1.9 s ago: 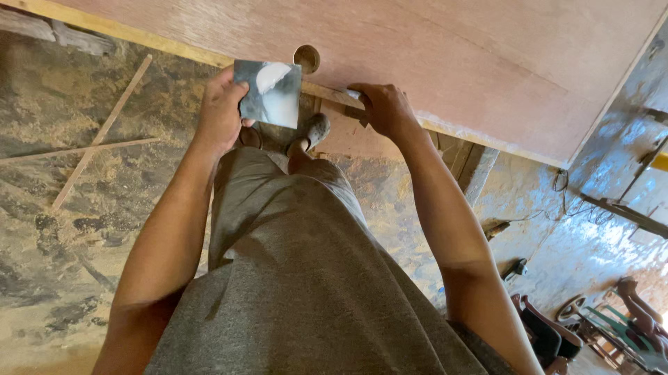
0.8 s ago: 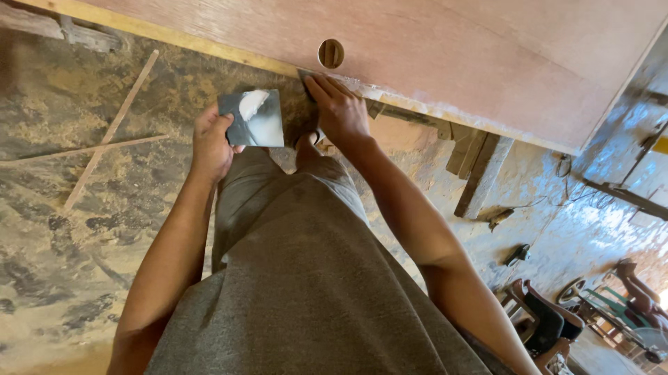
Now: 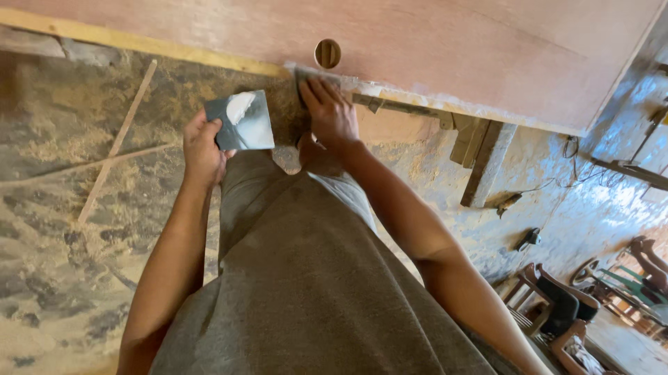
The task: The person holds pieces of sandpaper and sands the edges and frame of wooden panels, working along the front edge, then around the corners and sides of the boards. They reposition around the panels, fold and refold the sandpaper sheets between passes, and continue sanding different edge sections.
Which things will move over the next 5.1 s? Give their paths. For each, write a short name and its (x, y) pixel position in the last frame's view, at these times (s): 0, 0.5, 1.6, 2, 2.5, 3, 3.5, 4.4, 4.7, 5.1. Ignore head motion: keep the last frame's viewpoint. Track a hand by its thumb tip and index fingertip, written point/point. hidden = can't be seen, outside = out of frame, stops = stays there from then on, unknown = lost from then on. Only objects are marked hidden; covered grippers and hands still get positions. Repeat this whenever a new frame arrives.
wide metal plate with white putty: (240, 121) (255, 119) (360, 86) (323, 81) (255, 110) (234, 97) (201, 89) (188, 60) (196, 91) (190, 94)
small dark metal scraper: (311, 81) (360, 96) (399, 117) (383, 82) (333, 110) (329, 70) (266, 101) (285, 62) (264, 71) (279, 78)
left hand: (217, 121)/(227, 108) (233, 117)/(243, 105) (339, 86)/(346, 78) (301, 85)/(309, 70) (234, 121)/(236, 104) (211, 105)/(216, 89) (177, 89)/(186, 75) (166, 58)/(179, 50) (175, 89)/(182, 81) (168, 96)/(174, 90)
right hand: (313, 89)/(299, 70) (371, 95)/(352, 89) (398, 129)/(405, 109) (397, 86)/(376, 72) (354, 110)/(336, 93) (337, 88)/(317, 72) (292, 101)/(268, 81) (291, 65)/(269, 57) (283, 74)/(257, 52) (305, 79)/(278, 66)

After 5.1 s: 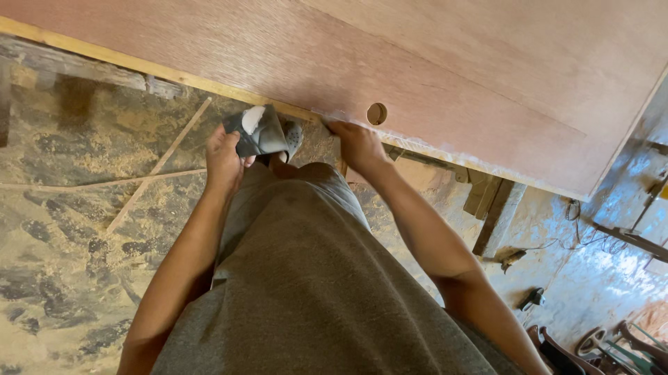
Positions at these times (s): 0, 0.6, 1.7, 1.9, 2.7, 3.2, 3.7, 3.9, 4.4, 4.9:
wide metal plate with white putty: (255, 131) (227, 123) (163, 104) (139, 97) (165, 95) (207, 106) (188, 114) (180, 115) (141, 102) (126, 93)
small dark metal scraper: (329, 126) (290, 108) (208, 102) (212, 94) (307, 116) (331, 119) (253, 129) (266, 102) (222, 112) (215, 87)
left hand: (237, 131)/(243, 127) (208, 118)/(213, 116) (137, 100)/(148, 94) (111, 97)/(122, 87) (140, 96)/(150, 85) (181, 105)/(192, 97) (164, 117)/(171, 106) (157, 114)/(161, 109) (114, 101)/(121, 100) (103, 88)/(117, 85)
right hand: (351, 129)/(329, 117) (305, 121)/(286, 101) (213, 125)/(205, 84) (204, 109)/(190, 72) (321, 127)/(307, 111) (339, 134)/(320, 122) (278, 127)/(258, 116) (280, 120)/(262, 108) (255, 114)/(232, 100) (238, 108)/(214, 87)

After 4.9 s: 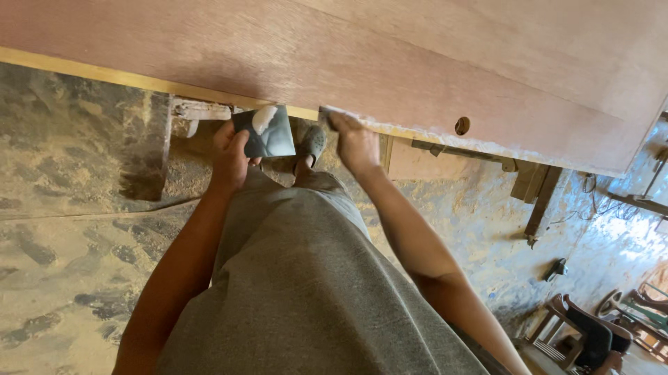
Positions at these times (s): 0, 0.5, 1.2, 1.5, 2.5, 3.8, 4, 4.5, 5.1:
wide metal plate with white putty: (263, 132) (259, 127) (279, 127) (245, 86) (252, 138) (195, 139) (189, 132) (164, 125) (155, 122)
small dark metal scraper: (327, 118) (304, 145) (292, 160) (319, 110) (304, 127) (346, 106) (344, 127) (258, 97) (233, 110)
left hand: (247, 130)/(256, 126) (237, 116)/(250, 116) (256, 107)/(270, 108) (216, 75)/(233, 74) (233, 131)/(245, 131) (165, 140)/(171, 136) (159, 133)/(170, 127) (133, 121)/(147, 121) (126, 116)/(142, 112)
right hand: (346, 133)/(327, 118) (327, 142)/(308, 125) (312, 158)/(284, 155) (338, 118)/(320, 105) (320, 130)/(302, 114) (356, 104)/(339, 96) (362, 128)/(344, 124) (277, 110)/(257, 98) (253, 112)/(235, 101)

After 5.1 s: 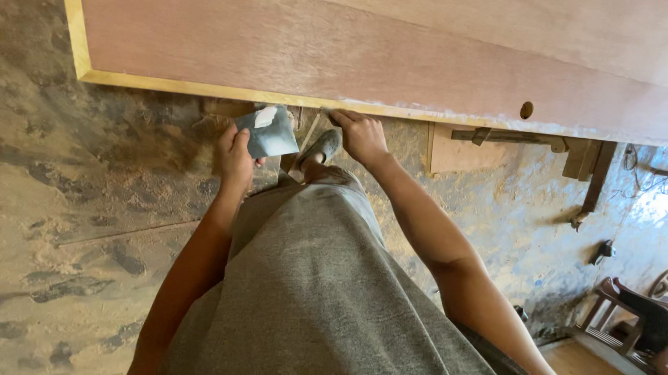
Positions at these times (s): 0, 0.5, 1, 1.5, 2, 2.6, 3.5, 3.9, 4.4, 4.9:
wide metal plate with white putty: (266, 132) (265, 135) (264, 135) (258, 135) (269, 130) (286, 125) (246, 131) (243, 135) (216, 139) (197, 142)
small dark metal scraper: (329, 116) (358, 106) (340, 114) (339, 114) (307, 119) (280, 128) (320, 110) (303, 106) (267, 105) (241, 101)
left hand: (245, 130)/(255, 125) (244, 128)/(256, 126) (241, 134)/(250, 132) (232, 137)/(237, 132) (245, 120)/(256, 122) (266, 106)/(276, 110) (222, 123)/(236, 122) (220, 128)/(234, 126) (192, 132)/(205, 135) (171, 138)/(184, 136)
right hand: (346, 116)/(331, 108) (374, 118)/(360, 104) (354, 121)/(332, 109) (347, 122)/(333, 100) (327, 122)/(308, 117) (313, 144)/(284, 128) (339, 124)/(321, 108) (323, 118)/(298, 102) (283, 117)/(263, 97) (241, 116)/(228, 87)

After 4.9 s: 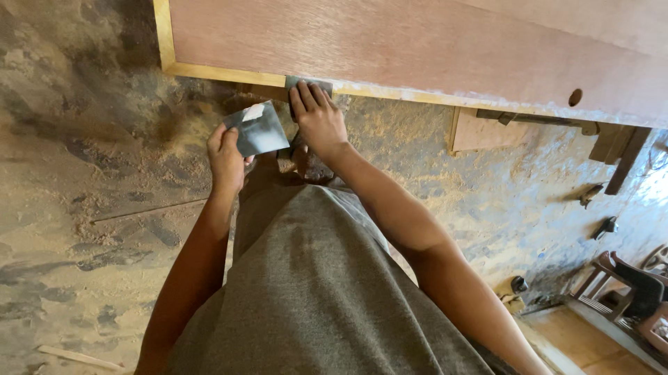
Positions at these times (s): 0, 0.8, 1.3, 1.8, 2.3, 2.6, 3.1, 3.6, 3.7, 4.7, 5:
wide metal plate with white putty: (257, 129) (279, 134) (276, 136) (252, 136) (221, 128) (205, 127) (189, 127) (192, 125) (191, 123) (181, 114) (192, 110)
small dark metal scraper: (304, 90) (355, 105) (349, 88) (342, 88) (294, 84) (310, 81) (267, 98) (279, 76) (269, 92) (198, 88) (184, 88)
left hand: (234, 125)/(245, 123) (257, 131)/(266, 132) (247, 138)/(245, 132) (227, 133)/(236, 136) (193, 123)/(202, 126) (178, 121)/(191, 123) (162, 122)/(178, 120) (163, 120)/(177, 119) (161, 118)/(174, 116) (150, 101)/(164, 103) (165, 89)/(176, 95)
right hand: (303, 104)/(293, 75) (373, 112)/(347, 96) (360, 90)/(346, 78) (362, 98)/(342, 81) (300, 105)/(292, 78) (328, 87)/(306, 73) (294, 110)/(258, 89) (286, 113)/(275, 72) (292, 98)/(262, 78) (220, 97)/(195, 82) (207, 98)/(186, 80)

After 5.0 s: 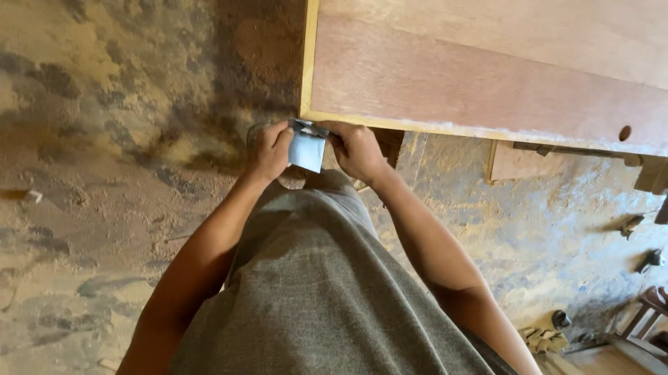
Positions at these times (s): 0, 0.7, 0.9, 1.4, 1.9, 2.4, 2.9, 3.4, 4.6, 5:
wide metal plate with white putty: (306, 146) (264, 86) (254, 105) (276, 148) (270, 144) (261, 140) (264, 139) (267, 144) (265, 138) (274, 121)
small dark metal scraper: (315, 129) (337, 125) (325, 120) (348, 134) (326, 125) (311, 115) (348, 133) (320, 121) (314, 132) (356, 142)
left hand: (290, 129)/(293, 134) (236, 77)/(244, 82) (224, 95)/(226, 88) (255, 137)/(263, 134) (247, 135)/(250, 132) (241, 130)/(248, 128) (242, 130)/(249, 130) (247, 132)/(252, 135) (245, 129)/(252, 126) (258, 110)/(265, 104)
right hand: (331, 137)/(318, 124) (362, 131)/(338, 122) (357, 130)/(326, 116) (370, 140)/(343, 126) (337, 134)/(316, 109) (326, 133)/(308, 113) (368, 133)/(345, 118) (346, 130)/(314, 119) (333, 140)/(313, 124) (358, 150)/(358, 130)

